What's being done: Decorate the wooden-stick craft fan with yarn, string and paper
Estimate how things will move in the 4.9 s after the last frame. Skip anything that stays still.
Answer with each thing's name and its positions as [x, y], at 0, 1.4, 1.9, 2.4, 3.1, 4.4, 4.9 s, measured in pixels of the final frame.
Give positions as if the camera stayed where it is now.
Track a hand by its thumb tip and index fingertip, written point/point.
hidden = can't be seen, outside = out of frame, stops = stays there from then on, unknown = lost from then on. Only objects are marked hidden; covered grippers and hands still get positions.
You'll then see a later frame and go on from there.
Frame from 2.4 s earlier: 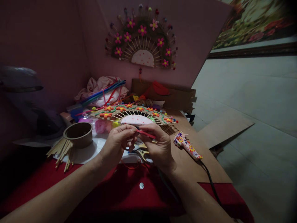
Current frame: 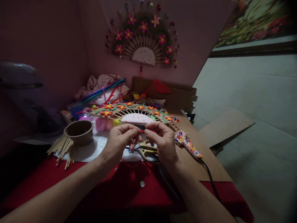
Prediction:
left hand: [140, 129]/[140, 134] [140, 127]/[137, 128] [136, 124]/[133, 132] [135, 131]/[137, 134] [145, 133]/[142, 132] stops
right hand: [145, 131]/[147, 128] [145, 130]/[147, 128] [145, 131]/[147, 128] [148, 130]/[149, 127] [145, 131]/[147, 128] [144, 132]/[143, 136] [143, 132]/[143, 136]

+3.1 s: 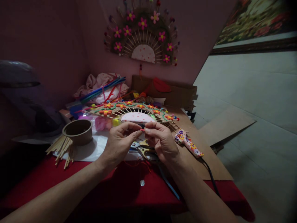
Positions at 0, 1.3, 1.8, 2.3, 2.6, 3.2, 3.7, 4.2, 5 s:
short red ribbon strip: [142, 130] [141, 132] [141, 132] [141, 132] [141, 131] [149, 126] [144, 121] [135, 113] [136, 112]
gold-handled scissors: [142, 148] [142, 148] [142, 148] [142, 148] [142, 148] [142, 148] [140, 148] [147, 144] [153, 154]
thin red string: [135, 164] [135, 164] [135, 164] [135, 164] [135, 164] [134, 165] [131, 166] [131, 166] [128, 166]
left hand: [144, 132]/[141, 131] [144, 133]/[141, 132] [143, 133]/[141, 132] [143, 133]/[141, 132] [144, 133]/[141, 132] [139, 127]/[138, 131] [135, 124]/[134, 128] [127, 118]/[126, 122] [128, 120]/[125, 124]
right hand: [145, 130]/[147, 127] [143, 131]/[142, 135] [143, 131]/[142, 135] [143, 131]/[142, 135] [142, 131]/[142, 135] [149, 122]/[145, 130] [152, 152]/[149, 151] [161, 152]/[150, 138] [145, 171]/[150, 156]

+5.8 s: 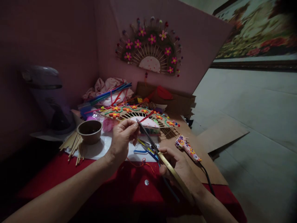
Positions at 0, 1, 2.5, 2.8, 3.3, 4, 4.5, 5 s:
gold-handled scissors: [160, 155] [162, 157] [153, 148] stops
thin wooden skewer: hidden hidden hidden hidden hidden [157, 124] [164, 126] [168, 128]
left hand: [141, 124]/[137, 127] [142, 125]/[138, 128] [145, 128]/[142, 132] [145, 128]/[142, 131] [145, 128]/[141, 131] [143, 128]/[141, 131] [146, 130]/[143, 133] [148, 133]/[145, 136]
right hand: [155, 169]/[155, 159] [159, 169]/[159, 162] [170, 136]/[167, 136] [165, 136]/[162, 135] [167, 136]/[164, 136] [169, 122]/[171, 117] [171, 124]/[174, 124] [169, 127]/[166, 128]

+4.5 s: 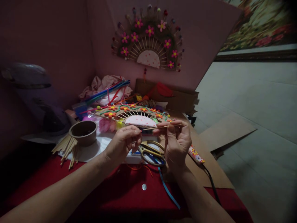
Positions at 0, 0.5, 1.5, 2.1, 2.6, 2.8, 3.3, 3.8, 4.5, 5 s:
thin wooden skewer: [161, 127] [166, 129] [154, 134] [175, 133] [177, 143] [174, 144] stops
left hand: [142, 131]/[138, 135] [144, 135]/[141, 138] [148, 133]/[145, 139] [149, 137]/[146, 138] [146, 139]/[144, 136] [146, 140]/[145, 135] [147, 141]/[146, 137] stops
right hand: [170, 125]/[172, 125] [167, 127]/[164, 129] [147, 138]/[147, 138] [174, 131]/[158, 133] [170, 142]/[160, 143] [166, 142]/[157, 143] [164, 143]/[157, 144] stops

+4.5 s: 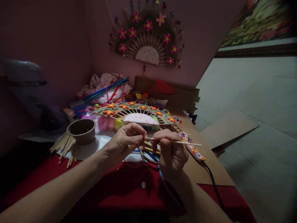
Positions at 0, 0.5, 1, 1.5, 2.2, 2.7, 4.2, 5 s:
thin wooden skewer: [173, 142] [172, 143] [171, 144] [171, 144] [168, 144] [166, 152] [148, 141] hidden
right hand: [163, 140]/[155, 142] [161, 141]/[153, 142] [159, 141]/[152, 143] [160, 141]/[153, 142] [154, 141]/[149, 142] [152, 144]/[145, 140] [141, 139]/[141, 144] [140, 139]/[141, 149]

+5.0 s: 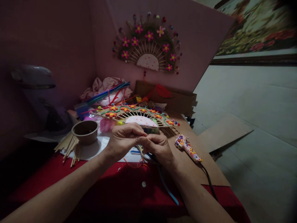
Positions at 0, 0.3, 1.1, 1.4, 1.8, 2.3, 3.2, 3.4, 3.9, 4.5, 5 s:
thin wooden skewer: hidden hidden [145, 136] [144, 137] [146, 134] [145, 135] [145, 134] [146, 134] [146, 133] [150, 131] [147, 139]
left hand: [150, 139]/[147, 137] [150, 140]/[146, 138] [146, 136]/[144, 134] [145, 135]/[142, 134] [146, 135]/[145, 130] [145, 133]/[144, 130] [144, 129]/[144, 129] [144, 128]/[144, 128] [144, 128]/[142, 130] [132, 122]/[133, 120] [132, 122]/[134, 121]
right hand: [142, 139]/[143, 149] [144, 140]/[139, 150] [144, 139]/[145, 145] [144, 139]/[143, 147] [145, 136]/[144, 144] [145, 135]/[143, 145] [144, 135]/[142, 142] [145, 135]/[143, 142] [146, 135]/[143, 139] [150, 134]/[147, 137] [151, 140]/[148, 141]

